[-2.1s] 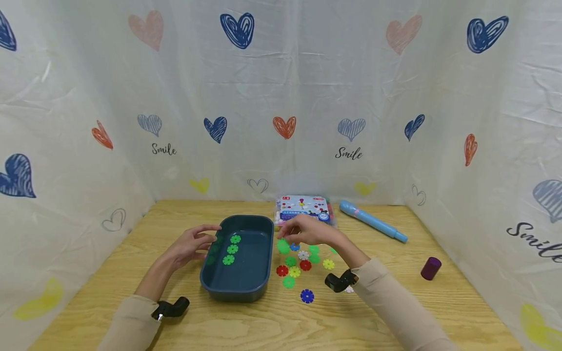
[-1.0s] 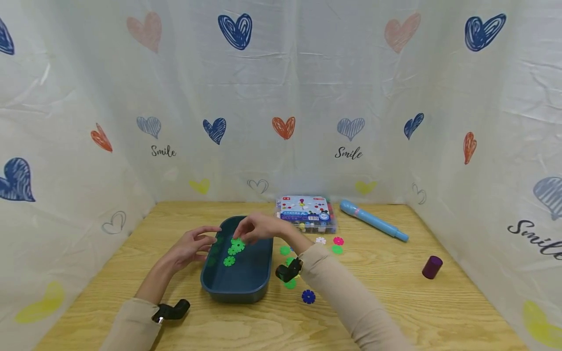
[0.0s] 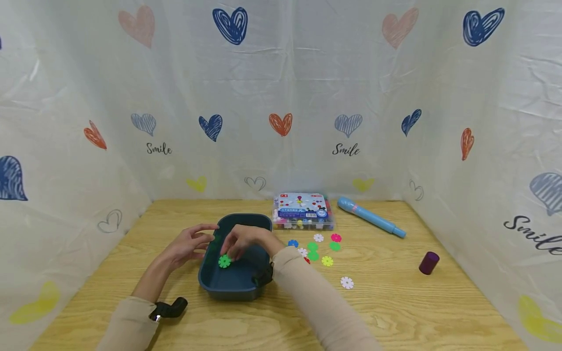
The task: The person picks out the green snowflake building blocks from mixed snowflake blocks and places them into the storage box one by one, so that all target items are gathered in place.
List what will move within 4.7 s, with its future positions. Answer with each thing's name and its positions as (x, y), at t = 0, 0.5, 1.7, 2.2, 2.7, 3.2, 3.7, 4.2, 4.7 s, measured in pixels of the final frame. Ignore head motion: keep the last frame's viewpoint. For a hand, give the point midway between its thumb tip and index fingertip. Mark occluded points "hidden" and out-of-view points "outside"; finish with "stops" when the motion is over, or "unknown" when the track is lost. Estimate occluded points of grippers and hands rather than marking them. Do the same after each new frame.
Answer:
right hand: (221, 258) (221, 264) (229, 252) (260, 241) (301, 241) (327, 242) (334, 245) (333, 249) (335, 251)

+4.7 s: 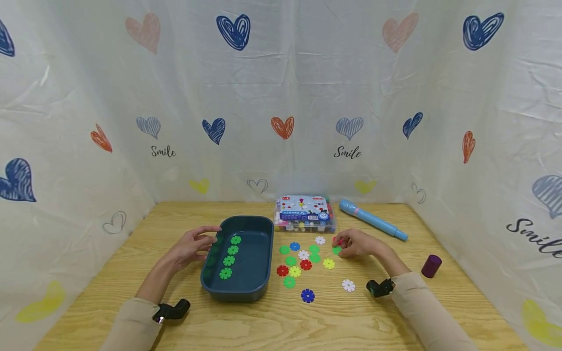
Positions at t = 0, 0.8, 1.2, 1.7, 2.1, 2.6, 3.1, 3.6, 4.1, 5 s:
green snowflake block: (337, 251) (337, 252) (338, 252) (337, 251) (328, 243) (310, 236) (287, 234) (263, 244) (246, 255) (224, 276)
right hand: (336, 253) (336, 256) (337, 255) (334, 249) (324, 239) (305, 235) (281, 234) (257, 241) (239, 252) (219, 273)

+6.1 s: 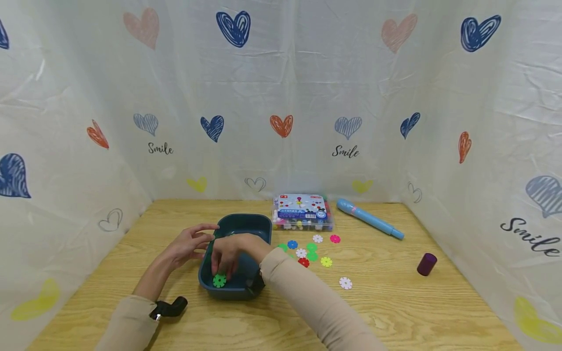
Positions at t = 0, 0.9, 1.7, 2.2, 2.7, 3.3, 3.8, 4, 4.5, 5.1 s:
green snowflake block: (313, 248) (313, 248) (313, 248) (313, 248) (313, 248) (314, 247) (314, 247) (313, 246) (305, 238) (282, 228)
right hand: (212, 276) (252, 245) (307, 251) (310, 249) (311, 249) (312, 249) (311, 245) (311, 242) (302, 234) (279, 227)

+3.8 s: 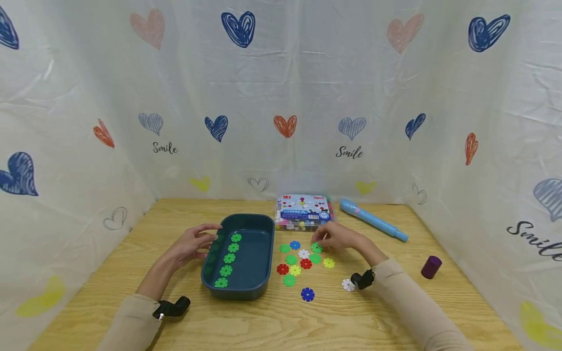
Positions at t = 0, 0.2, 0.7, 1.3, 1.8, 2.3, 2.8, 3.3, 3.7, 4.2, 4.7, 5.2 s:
green snowflake block: (317, 248) (316, 246) (308, 239) (285, 229) (270, 227) (260, 229) (254, 231) (251, 234) (250, 235) stops
right hand: (314, 245) (314, 243) (305, 235) (282, 227) (266, 224) (256, 226) (250, 227) (247, 231) (247, 232) (248, 231) (254, 218) (288, 223)

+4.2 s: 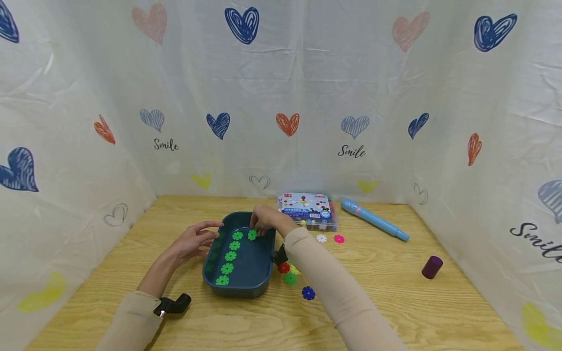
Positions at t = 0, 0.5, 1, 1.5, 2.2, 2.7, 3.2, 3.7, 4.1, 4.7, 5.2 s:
green snowflake block: (316, 257) (316, 257) (316, 257) (316, 257) (316, 257) (316, 258) (315, 257) (314, 257) (315, 255) (315, 254) (308, 243)
right hand: (249, 230) (256, 216) (289, 222) (306, 242) (314, 259) (314, 260) (315, 259) (314, 260) (315, 258) (313, 253) (304, 241)

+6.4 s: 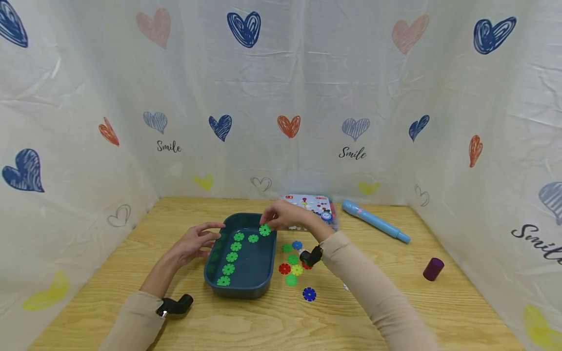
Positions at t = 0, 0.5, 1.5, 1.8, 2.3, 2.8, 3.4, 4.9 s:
green snowflake block: (264, 230) (256, 234) (253, 244) stops
right hand: (261, 228) (252, 232) (249, 241) (249, 241) (255, 227) (276, 228) (297, 246) (290, 262)

